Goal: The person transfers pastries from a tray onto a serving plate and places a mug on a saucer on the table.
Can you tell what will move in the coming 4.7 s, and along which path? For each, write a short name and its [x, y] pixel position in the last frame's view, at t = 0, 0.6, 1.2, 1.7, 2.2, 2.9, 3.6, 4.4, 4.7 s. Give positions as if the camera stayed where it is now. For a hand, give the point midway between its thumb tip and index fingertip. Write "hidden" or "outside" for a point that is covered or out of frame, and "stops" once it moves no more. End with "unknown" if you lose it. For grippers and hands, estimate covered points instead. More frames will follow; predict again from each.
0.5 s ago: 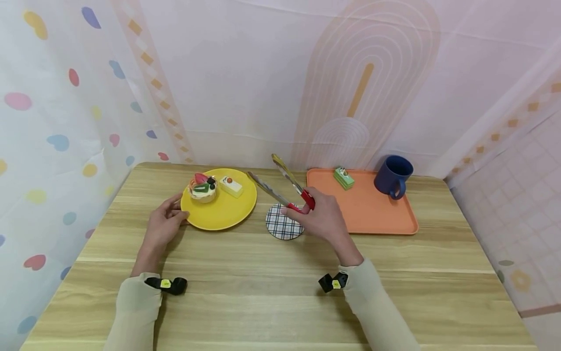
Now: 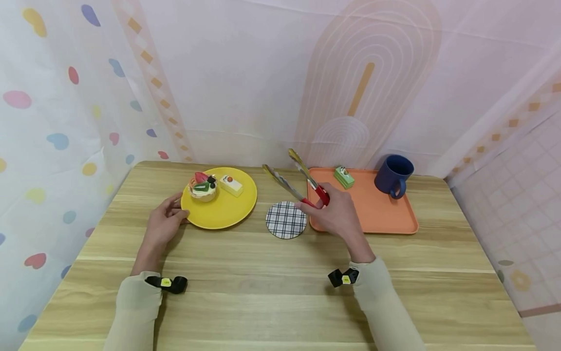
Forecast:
metal tongs with red handles: [302, 200] [319, 196] [332, 196] [342, 194] [350, 195] [355, 198] stops
right hand: [294, 198] [309, 198] [322, 198] [333, 196] [341, 198] [346, 201] [348, 206] stops

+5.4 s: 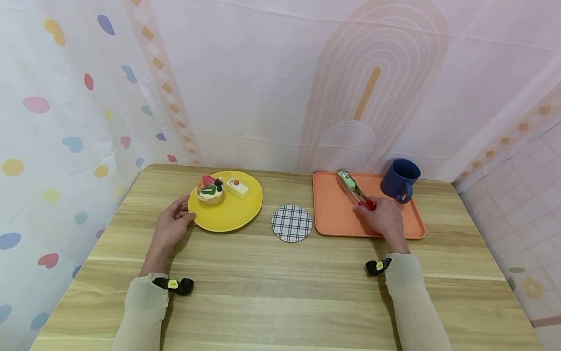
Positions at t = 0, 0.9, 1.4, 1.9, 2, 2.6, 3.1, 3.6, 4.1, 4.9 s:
metal tongs with red handles: [360, 203] [359, 204] [355, 203] [350, 203] [348, 202] [341, 203] [331, 203] [321, 204] [308, 208] [288, 214]
green rectangular cake slice: [347, 180] [344, 179] [339, 178] [332, 176] [332, 176] [322, 175] [312, 175] [300, 178] [287, 182] [266, 188]
right hand: [347, 203] [345, 203] [340, 203] [335, 204] [334, 203] [325, 202] [315, 204] [306, 206] [294, 211] [275, 215]

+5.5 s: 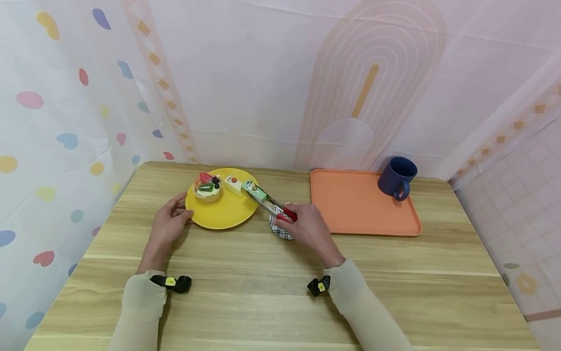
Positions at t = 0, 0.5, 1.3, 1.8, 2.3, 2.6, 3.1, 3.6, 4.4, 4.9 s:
metal tongs with red handles: [278, 215] [265, 220] [256, 220] [253, 220] [253, 222] [254, 225] [257, 226] [262, 227] [276, 220] [289, 215]
green rectangular cake slice: [255, 191] [242, 198] [233, 202] stops
right hand: [263, 218] [252, 223] [243, 227] [243, 228] [243, 228] [247, 229] [251, 231] [253, 225] [266, 219] [278, 218]

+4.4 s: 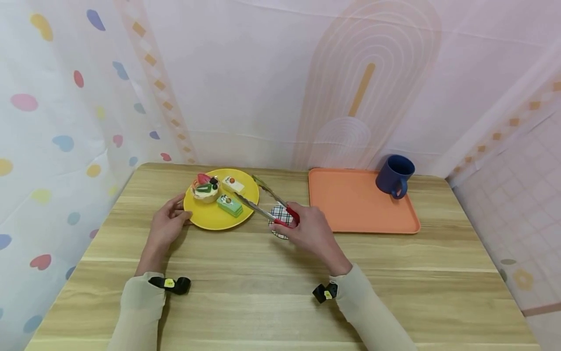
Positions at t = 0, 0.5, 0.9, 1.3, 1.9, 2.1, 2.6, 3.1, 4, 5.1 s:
metal tongs with red handles: [274, 220] [287, 215] [301, 210] [314, 208] [331, 208] [337, 208] [350, 213] [367, 221] [387, 235] [392, 245]
right hand: [265, 219] [276, 218] [292, 210] [304, 207] [320, 205] [327, 205] [340, 211] [358, 218] [375, 234] [387, 245]

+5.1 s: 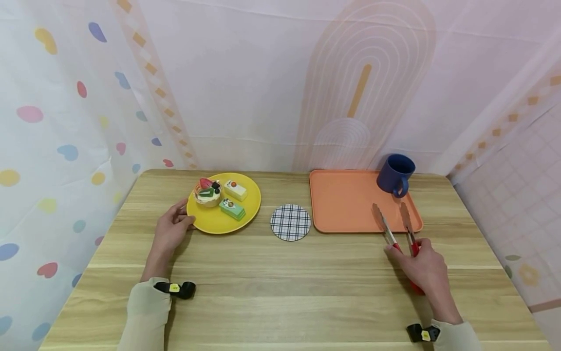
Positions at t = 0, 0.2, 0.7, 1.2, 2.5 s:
left hand: [179, 206] [179, 206] [179, 205] [179, 206] [188, 197]
right hand: [389, 245] [387, 248] [385, 253] [391, 243] [396, 218]

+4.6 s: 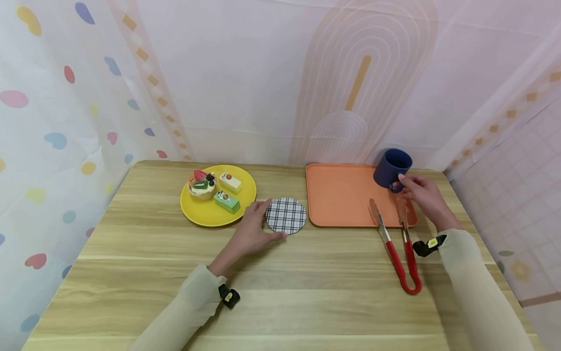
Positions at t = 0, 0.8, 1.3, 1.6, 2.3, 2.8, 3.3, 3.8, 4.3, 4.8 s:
dark blue mug: [393, 169] [393, 169] [391, 169] [390, 169] [390, 164] [382, 164] [366, 165] [348, 172] [327, 178] [305, 187]
right hand: [384, 177] [381, 178] [382, 180] [382, 180] [384, 176] [376, 178] [361, 179] [345, 187] [326, 194] [305, 202]

